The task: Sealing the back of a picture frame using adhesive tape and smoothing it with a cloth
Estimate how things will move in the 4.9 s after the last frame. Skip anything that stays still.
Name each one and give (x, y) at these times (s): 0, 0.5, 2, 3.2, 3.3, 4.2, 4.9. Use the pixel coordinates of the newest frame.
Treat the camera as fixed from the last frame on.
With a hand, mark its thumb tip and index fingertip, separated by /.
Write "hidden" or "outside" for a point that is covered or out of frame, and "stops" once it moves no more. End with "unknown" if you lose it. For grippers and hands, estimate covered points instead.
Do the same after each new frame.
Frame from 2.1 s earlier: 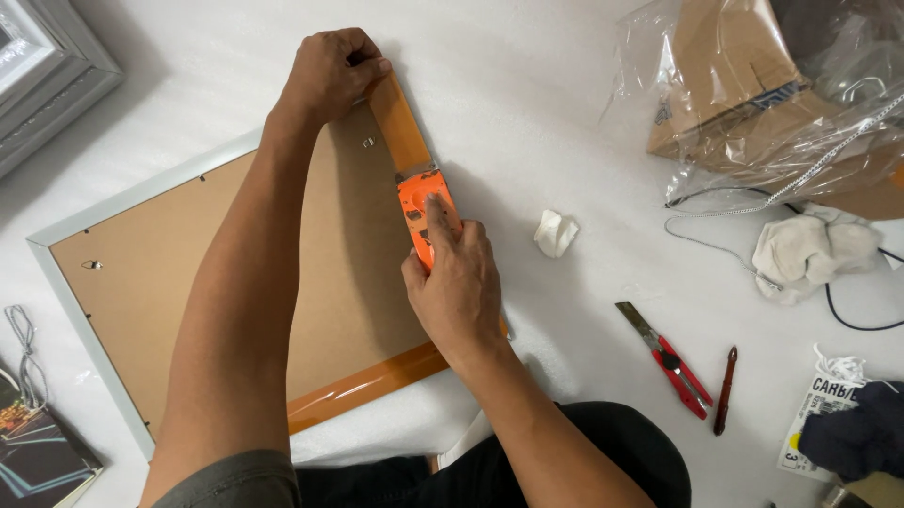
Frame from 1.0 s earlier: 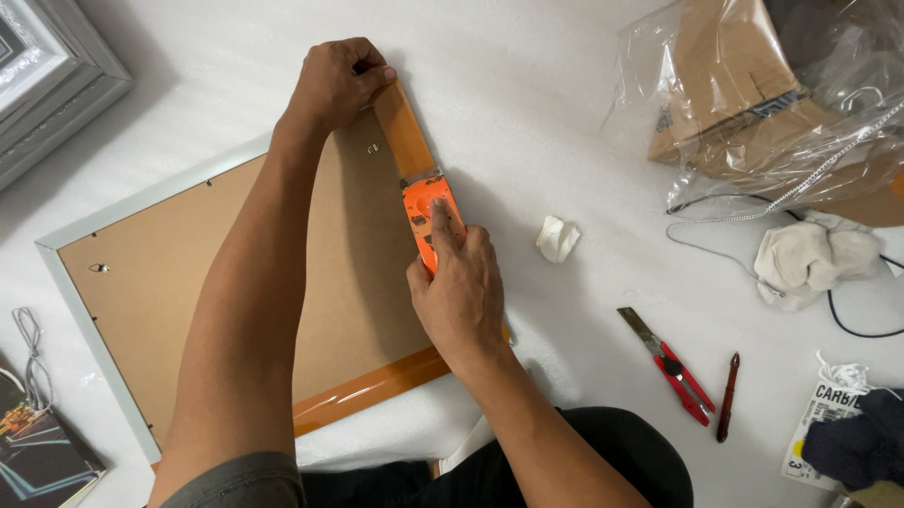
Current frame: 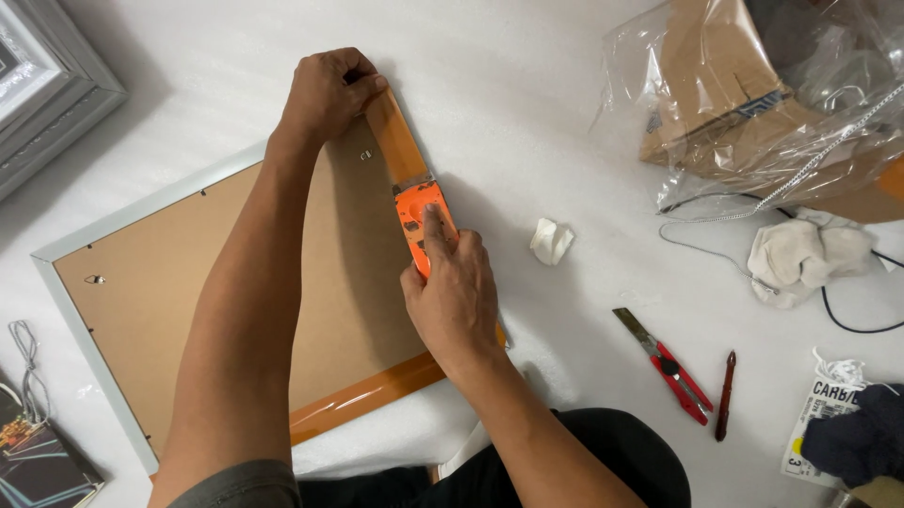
left hand: (379, 83)/(373, 83) (381, 84)/(375, 83) (369, 57)/(372, 86) (370, 74)/(346, 56) (393, 101)/(347, 50) (389, 85)/(345, 49) (386, 160)/(384, 87)

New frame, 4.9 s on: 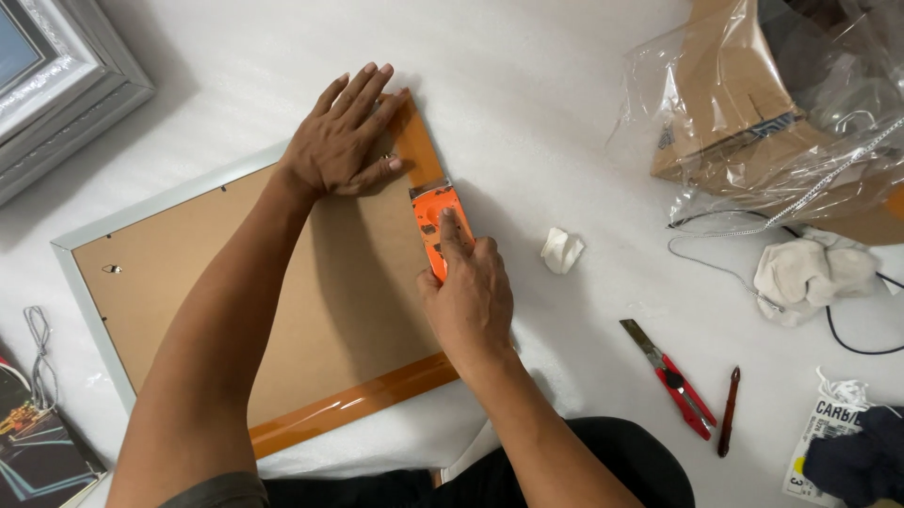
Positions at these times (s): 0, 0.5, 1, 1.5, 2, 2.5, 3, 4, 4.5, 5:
orange tape dispenser with brown tape roll: (442, 227) (442, 227) (443, 225) (442, 223) (442, 223) (443, 221) (486, 327) (500, 340) stops
left hand: (403, 160)/(404, 88) (407, 177)/(409, 90) (412, 212)/(431, 125) (421, 239)/(454, 163) (407, 207)/(434, 120) (418, 244)/(446, 158) (416, 235)/(445, 149) stops
right hand: (437, 276)/(452, 213) (437, 273)/(452, 211) (437, 272)/(453, 209) (436, 268)/(449, 207) (435, 266)/(448, 207) (433, 261)/(446, 201) (479, 378)/(492, 307) (488, 380)/(501, 327) stops

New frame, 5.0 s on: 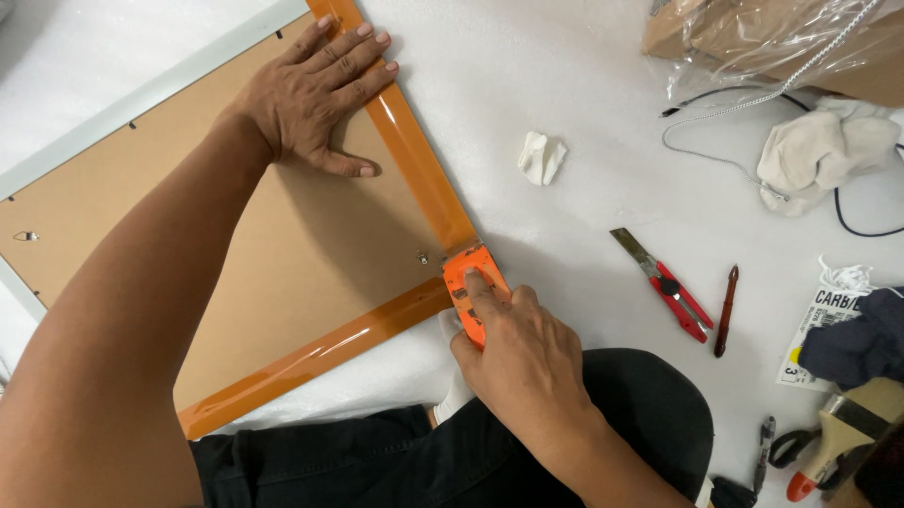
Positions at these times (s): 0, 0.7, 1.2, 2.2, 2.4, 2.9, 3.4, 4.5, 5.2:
orange tape dispenser with brown tape roll: (476, 289) (475, 289) (474, 289) (476, 293) (480, 292) (509, 346) (506, 340) (497, 316) (515, 357)
left hand: (373, 173)/(394, 65) (371, 174)/(395, 63) (371, 175)/(394, 65) (442, 309)/(482, 235) (442, 295)/(423, 213) (511, 462)/(460, 439) (515, 493)/(477, 466) (457, 314)/(484, 232) (450, 316)/(484, 231)
right hand: (462, 333)/(478, 279) (462, 334)/(475, 277) (456, 328)/(476, 279) (458, 331)/(471, 281) (471, 332)/(475, 276) (485, 363)/(506, 315) (496, 359)/(497, 305) (495, 366)/(496, 294) (519, 416)/(514, 337)

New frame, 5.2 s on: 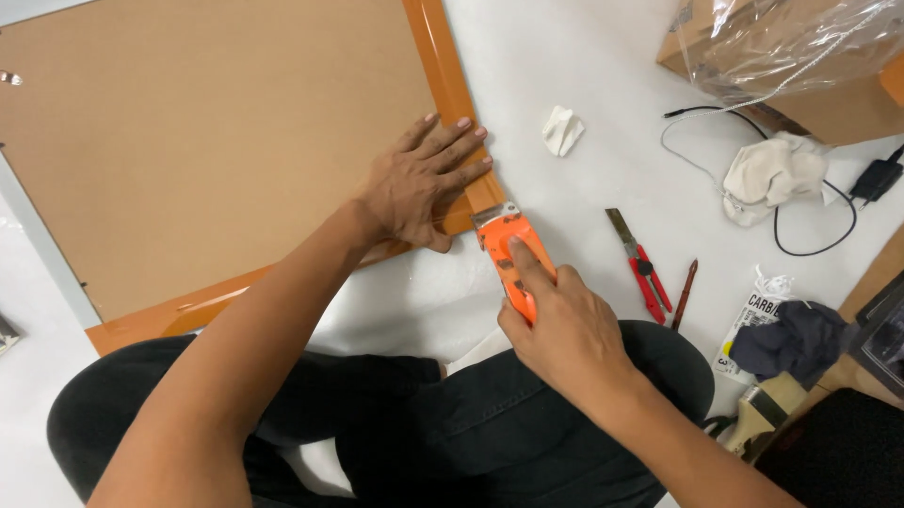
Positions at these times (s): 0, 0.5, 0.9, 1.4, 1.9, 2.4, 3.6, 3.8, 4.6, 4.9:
left hand: (444, 238)/(495, 160) (443, 247)/(488, 165) (453, 236)/(489, 163) (448, 236)/(488, 163) (494, 222)/(482, 148) (498, 235)/(478, 152) (493, 235)/(474, 150) (493, 234)/(473, 151) (486, 223)/(476, 151) (483, 226)/(476, 148)
right hand: (513, 306)/(515, 243) (504, 317)/(512, 260) (499, 314)/(505, 260) (497, 310)/(503, 257) (493, 305)/(504, 255) (494, 309)/(509, 261) (499, 295)/(509, 255) (500, 294)/(506, 255) (493, 246)/(493, 235) (481, 244)/(486, 236)

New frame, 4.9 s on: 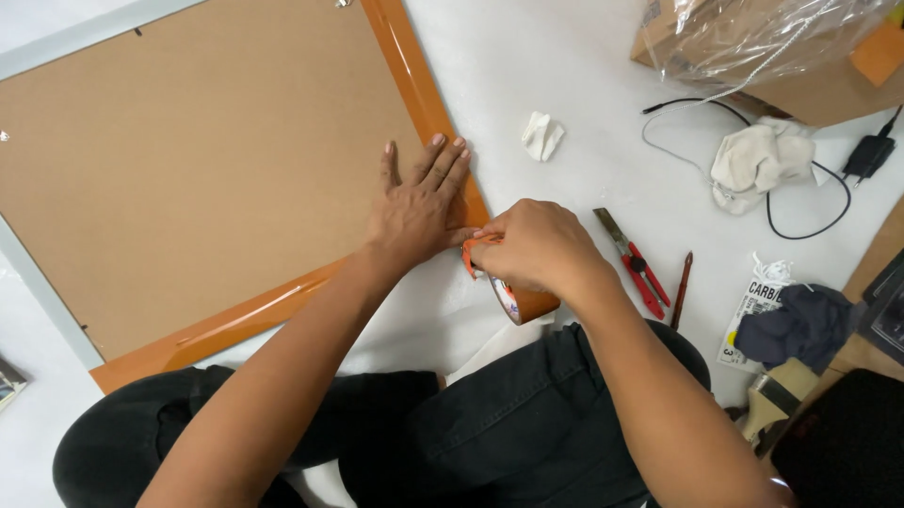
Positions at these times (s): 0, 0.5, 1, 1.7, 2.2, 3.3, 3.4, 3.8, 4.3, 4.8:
orange tape dispenser with brown tape roll: (506, 278) (556, 123) (581, 127) (582, 101) (536, 115) outside stops
small folded white cloth: (542, 135) (542, 135) (542, 135) (542, 135) (542, 135) (542, 135) (542, 135) (498, 125) (386, 213) (367, 209)
left hand: (480, 232)/(466, 155) (488, 214)/(458, 143) (461, 227)/(459, 141) (512, 217)/(457, 138) (455, 303)/(453, 243) (412, 217)/(382, 159) (412, 219)/(384, 161) (420, 217)/(398, 170) (393, 206)/(380, 162) (358, 202)/(359, 195)
right hand: (473, 256)/(480, 246) (619, 103)/(599, 99) (621, 106)/(608, 106) (624, 82)/(603, 78) (568, 98)/(561, 112) (590, 66)/(599, 21) (588, 96)/(572, 43) (516, 123)/(529, 100) (415, 202)/(409, 178) (397, 199)/(401, 162)

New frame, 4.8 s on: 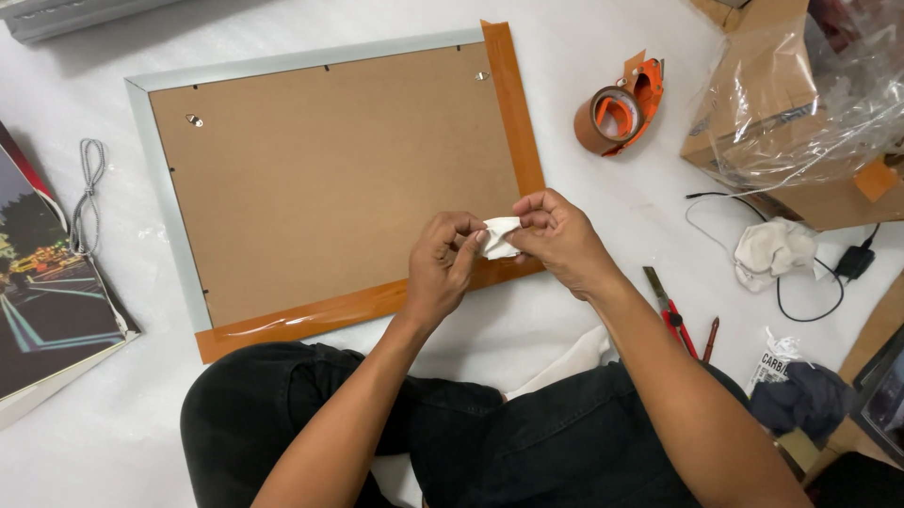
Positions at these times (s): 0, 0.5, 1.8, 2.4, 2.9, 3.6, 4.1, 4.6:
small folded white cloth: (499, 237) (500, 234) (543, 219) (521, 109) (503, 16) (549, 186) (506, 18) (542, 172)
left hand: (485, 233)/(486, 227) (490, 233)/(480, 215) (507, 276)/(503, 233) (511, 293)/(506, 228) (513, 279)/(505, 220) (516, 280)/(511, 219) (521, 274)/(512, 218) (513, 275)/(511, 213)
right hand: (509, 238)/(514, 211) (501, 226)/(507, 211) (551, 246)/(548, 214) (510, 143)/(530, 104) (501, 50)/(513, 8) (549, 227)/(557, 181) (509, 44)/(515, 10) (562, 210)/(550, 165)

